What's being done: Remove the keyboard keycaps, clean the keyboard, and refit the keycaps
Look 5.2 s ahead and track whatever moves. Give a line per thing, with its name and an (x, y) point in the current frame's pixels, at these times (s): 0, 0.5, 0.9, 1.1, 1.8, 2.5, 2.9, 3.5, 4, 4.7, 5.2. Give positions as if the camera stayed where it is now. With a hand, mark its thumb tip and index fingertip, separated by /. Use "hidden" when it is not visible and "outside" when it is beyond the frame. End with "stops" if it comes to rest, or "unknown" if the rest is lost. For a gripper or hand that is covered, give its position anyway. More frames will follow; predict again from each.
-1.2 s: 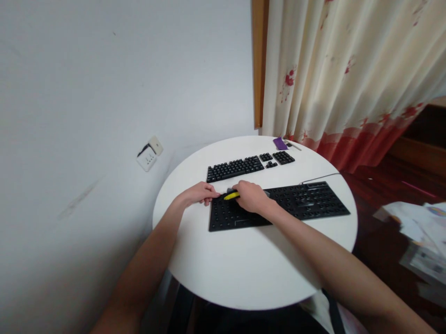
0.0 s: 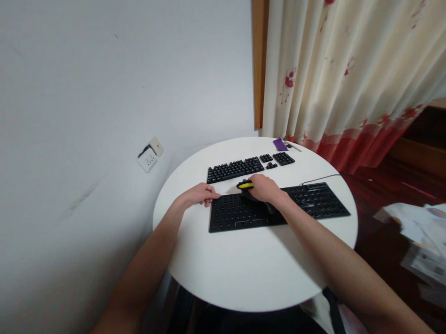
gray and yellow cleaning cloth: (246, 188) (246, 191) (234, 203) (251, 186) (237, 199) (238, 199) (233, 210) (239, 201) (245, 201) (237, 217) (230, 222)
right hand: (249, 190)/(249, 187) (248, 193)/(247, 189) (237, 207)/(234, 204) (253, 187)/(253, 184) (240, 200)/(239, 196) (241, 201)/(241, 194) (236, 212)/(235, 203) (241, 203)/(241, 196) (245, 204)/(244, 196) (245, 220)/(238, 216) (240, 225)/(233, 220)

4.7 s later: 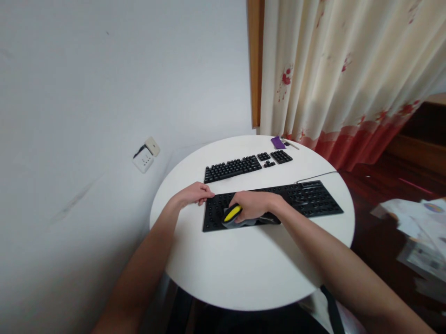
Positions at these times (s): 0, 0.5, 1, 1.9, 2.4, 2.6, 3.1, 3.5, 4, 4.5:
gray and yellow cleaning cloth: (234, 216) (227, 222) (231, 215) (241, 215) (234, 200) (237, 186) (232, 187) (237, 184) stops
black keyboard without keycaps: (273, 206) (270, 205) (270, 205) (258, 207) stops
left hand: (217, 196)/(209, 199) (214, 196)/(207, 199) (220, 191)/(219, 191) (215, 200)/(215, 199) (218, 201)/(219, 197) stops
right hand: (241, 219)/(234, 215) (237, 224)/(230, 220) (236, 217)/(230, 212) (246, 219)/(239, 213) (236, 201)/(234, 195) (242, 187)/(240, 184) (236, 190)/(234, 186) (242, 186)/(240, 184) stops

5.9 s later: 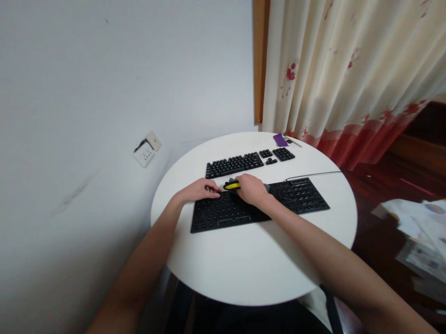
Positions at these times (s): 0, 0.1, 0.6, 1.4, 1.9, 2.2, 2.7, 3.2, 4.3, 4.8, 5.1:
gray and yellow cleaning cloth: (233, 186) (237, 184) (244, 183) (233, 192) (235, 190) (234, 195) (235, 191) (233, 201) (249, 185) (251, 190) (249, 202)
black keyboard without keycaps: (260, 204) (262, 205) (258, 205) (254, 205) (255, 204) (254, 204) (254, 204) (254, 204) (252, 202) stops
right hand: (239, 188)/(237, 186) (243, 185)/(242, 184) (246, 185)/(245, 182) (240, 192)/(237, 189) (241, 191)/(239, 187) (239, 195)/(235, 190) (243, 191)/(241, 186) (238, 198)/(235, 192) (251, 188)/(250, 182) (253, 193)/(250, 185) (253, 207)/(245, 197)

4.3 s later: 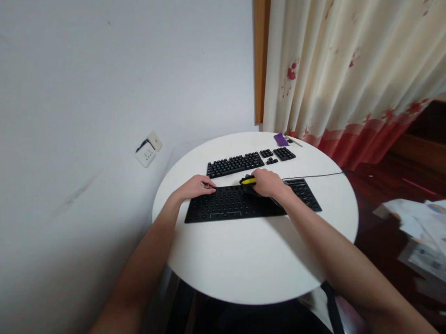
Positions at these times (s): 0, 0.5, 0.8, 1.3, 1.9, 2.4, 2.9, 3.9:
gray and yellow cleaning cloth: (249, 185) (251, 189) (250, 202) (258, 201) (241, 210) (242, 219) (250, 214) (261, 204)
black keyboard without keycaps: (253, 201) (253, 201) (252, 202) (251, 202) (246, 203) (245, 203) (242, 204) (241, 203)
right hand: (252, 188)/(251, 182) (254, 192)/(250, 185) (253, 206)/(246, 197) (261, 209)/(253, 200) (250, 214)/(243, 211) (248, 221)/(241, 217) (254, 215)/(246, 211) (264, 206)/(257, 199)

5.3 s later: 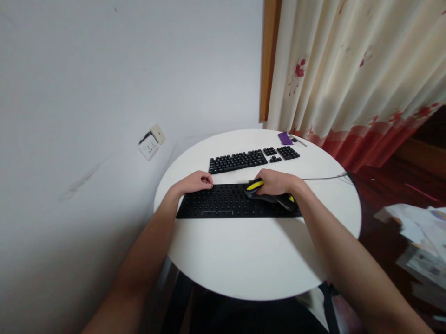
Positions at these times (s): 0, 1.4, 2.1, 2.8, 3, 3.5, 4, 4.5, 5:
gray and yellow cleaning cloth: (266, 195) (258, 186) (253, 188) (273, 186) (256, 188) (272, 187) (249, 189) (242, 186) (253, 184)
black keyboard without keycaps: (244, 200) (243, 201) (243, 199) (241, 201) (239, 200) (239, 200) (233, 198) stops
left hand: (211, 187)/(211, 188) (211, 187)/(212, 187) (211, 187)/(212, 187) (209, 187)/(212, 187) (208, 187)/(218, 182) (225, 186)/(226, 186) (221, 185)/(221, 185) stops
right hand: (261, 198)/(257, 194) (253, 180)/(251, 174) (254, 184)/(250, 179) (266, 179)/(264, 175) (256, 182)/(251, 178) (265, 183)/(261, 182) (253, 188)/(243, 184) (251, 184)/(243, 182) (257, 181)/(249, 176)

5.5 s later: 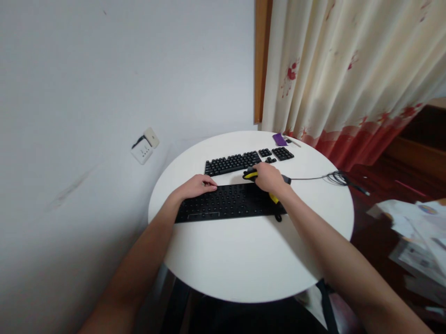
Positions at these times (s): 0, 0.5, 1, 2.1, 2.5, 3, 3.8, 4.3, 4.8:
gray and yellow cleaning cloth: (256, 181) (260, 183) (259, 185) (258, 198) (262, 202) (260, 201) (257, 200) (262, 211) (250, 193)
right hand: (258, 179)/(252, 174) (260, 180)/(256, 173) (257, 182)/(253, 176) (254, 202)/(246, 199) (261, 202)/(252, 200) (249, 197)/(238, 193) (239, 182)/(238, 186) (246, 208)/(244, 209) (221, 177)/(227, 177)

